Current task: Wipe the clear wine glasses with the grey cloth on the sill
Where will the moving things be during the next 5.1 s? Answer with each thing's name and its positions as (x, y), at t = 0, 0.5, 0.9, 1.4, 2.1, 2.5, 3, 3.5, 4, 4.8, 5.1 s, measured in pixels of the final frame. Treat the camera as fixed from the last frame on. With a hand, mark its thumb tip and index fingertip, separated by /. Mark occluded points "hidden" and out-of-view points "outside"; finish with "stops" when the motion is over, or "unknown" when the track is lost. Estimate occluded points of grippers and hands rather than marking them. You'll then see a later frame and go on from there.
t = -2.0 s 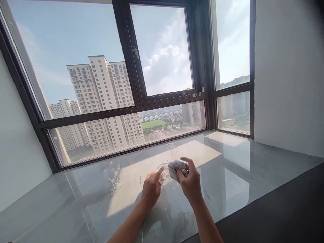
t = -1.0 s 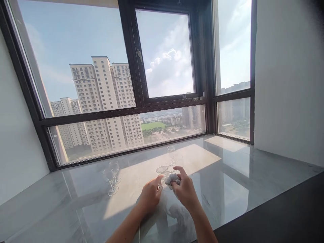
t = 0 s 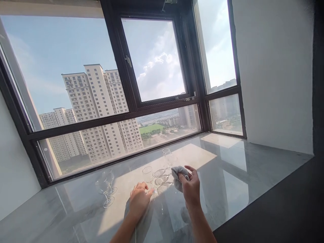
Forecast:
grey cloth: (179, 176) (183, 175) (184, 177) (182, 177) (178, 180) (168, 181) (148, 186) (161, 179) (160, 184) (152, 190) (155, 188)
clear wine glass: (148, 177) (151, 175) (155, 164) (156, 160) stops
clear wine glass: (103, 190) (103, 190) (103, 190) (103, 190) (105, 185) (145, 182) (146, 186) (148, 184) (151, 191) (137, 183) (126, 183)
left hand: (150, 190)/(149, 191) (159, 197)/(159, 189) (161, 184)/(160, 178) (140, 179)/(141, 172) (111, 191)/(110, 189) (139, 191)/(141, 191) (141, 195)/(142, 197) (140, 192)/(142, 190) (146, 198)/(143, 206) (147, 193)/(146, 200) (138, 187)/(140, 189)
right hand: (179, 171)/(184, 167) (182, 170)/(187, 167) (184, 171)/(189, 169) (182, 172)/(187, 169) (177, 176)/(181, 172) (169, 183)/(169, 175) (154, 192)/(147, 181) (163, 182)/(162, 173) (163, 186)/(160, 175) (156, 193)/(154, 178) (158, 193)/(155, 179)

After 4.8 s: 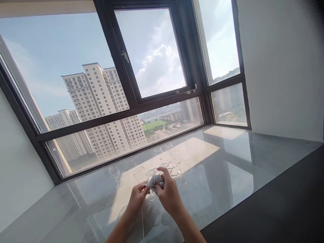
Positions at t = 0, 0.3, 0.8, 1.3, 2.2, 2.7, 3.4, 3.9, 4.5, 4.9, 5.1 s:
grey cloth: (155, 182) (159, 181) (158, 176) (167, 185) (167, 187) (181, 172) (190, 168) (191, 169) (186, 170) (178, 174) (172, 176)
clear wine glass: (141, 176) (131, 177) (148, 174) (162, 187) (160, 189) (140, 180) (157, 165) (160, 161) (160, 163) hidden hidden
left hand: (151, 185)/(150, 192) (142, 180)/(145, 182) (148, 186)/(147, 192) (147, 191)/(152, 189) (157, 199)/(158, 198) (152, 186)/(155, 188) (164, 179)/(164, 175) (165, 171)/(164, 166) (146, 169)/(146, 165) (113, 180)/(97, 180) (120, 180)/(110, 178)
right hand: (160, 185)/(157, 171) (162, 185)/(158, 172) (159, 178)/(160, 167) (170, 187)/(165, 177) (163, 184)/(166, 171) (181, 168)/(184, 164) (190, 163)/(194, 160) (190, 163)/(195, 161) (185, 165)/(190, 162) (177, 170)/(181, 166) (172, 173)/(175, 169)

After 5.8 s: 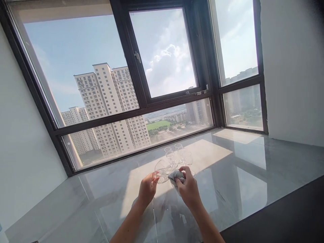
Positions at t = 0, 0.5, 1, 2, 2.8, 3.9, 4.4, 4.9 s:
grey cloth: (176, 178) (171, 178) (183, 172) (186, 171) (171, 180) (215, 170) (211, 172) (210, 173)
clear wine glass: (162, 171) (165, 176) (168, 175) (176, 178) (149, 174) (174, 167) (175, 164) (175, 163)
left hand: (157, 177)/(159, 175) (161, 181)/(162, 183) (162, 179)/(164, 178) (174, 187)/(173, 194) (158, 173)/(162, 175) (183, 183)/(180, 180) (184, 176)/(176, 168) (183, 175)/(177, 170)
right hand: (177, 178)/(179, 172) (175, 181)/(172, 174) (184, 173)/(185, 167) (187, 167)/(192, 163) (174, 182)/(172, 173) (215, 165)/(223, 165) (211, 166)/(219, 166) (209, 167)/(217, 166)

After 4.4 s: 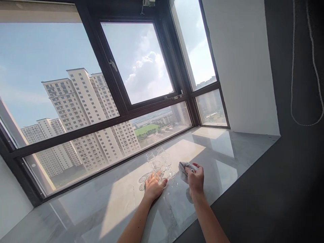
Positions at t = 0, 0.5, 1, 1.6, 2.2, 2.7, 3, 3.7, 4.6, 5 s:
grey cloth: (186, 170) (186, 171) (187, 172) (183, 173) (185, 174) (183, 177) (181, 175) (184, 176) (186, 174) (186, 173)
clear wine glass: hidden hidden hidden hidden hidden hidden hidden (143, 181) (102, 191) (101, 192)
clear wine glass: (156, 169) (156, 168) (154, 175) (154, 175) (154, 175) (106, 185) stops
left hand: (166, 179)/(159, 172) (165, 177)/(160, 174) (158, 227)/(158, 234) (166, 210)/(167, 198) (165, 201)/(163, 187) (117, 197)/(116, 193) (132, 200)/(134, 195) (155, 205)/(155, 191) (118, 207)/(118, 205) (169, 194)/(168, 180)
right hand: (185, 165)/(193, 163) (184, 166)/(191, 164) (184, 169)/(191, 166) (182, 170)/(188, 165) (182, 170)/(188, 165) (180, 174)/(186, 169) (179, 173)/(185, 168) (182, 173)/(187, 168) stops

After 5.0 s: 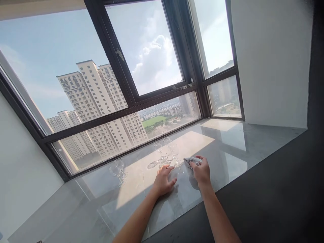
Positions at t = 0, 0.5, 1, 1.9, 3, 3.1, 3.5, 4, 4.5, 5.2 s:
clear wine glass: (158, 148) (158, 148) (158, 148) (158, 148) (158, 148) (158, 148) (158, 148) (158, 150) (140, 171) (128, 169)
clear wine glass: (176, 163) (174, 161) (113, 187) (112, 184) stops
clear wine glass: (168, 156) (168, 156) (168, 156) (168, 156) (127, 167) (128, 166) stops
left hand: (175, 179)/(174, 168) (185, 178)/(182, 167) (127, 207)/(126, 196) (145, 191)/(147, 188) (141, 181)/(138, 176) (141, 176)/(137, 172) (141, 174)/(138, 173) (169, 163)/(165, 157) (154, 190)/(152, 180) (142, 181)/(138, 177)

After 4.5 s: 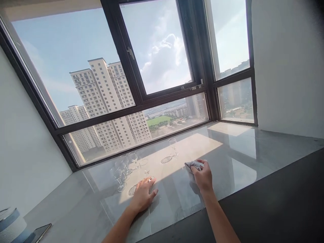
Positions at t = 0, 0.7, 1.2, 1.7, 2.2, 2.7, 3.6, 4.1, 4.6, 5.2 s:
grey cloth: (193, 167) (194, 167) (194, 166) (194, 166) (194, 169) (192, 171) (190, 174) stops
clear wine glass: (145, 168) (133, 165) hidden hidden hidden hidden hidden hidden hidden hidden
clear wine glass: (173, 146) (173, 146) (173, 146) (171, 153) (130, 171) (127, 173) stops
left hand: (157, 188)/(156, 178) (145, 178)/(142, 174) (180, 164)/(177, 156) (180, 175)/(178, 164) (144, 190)/(141, 181) (139, 188)/(137, 187) (130, 187)/(128, 192) (133, 187)/(131, 192) (135, 189)/(131, 192) (135, 191)/(133, 193)
right hand: (191, 164)/(197, 161) (191, 164)/(197, 161) (192, 164)/(197, 160) (192, 164)/(197, 161) (192, 166)/(197, 163) (190, 169)/(195, 165) (188, 170)/(192, 166) stops

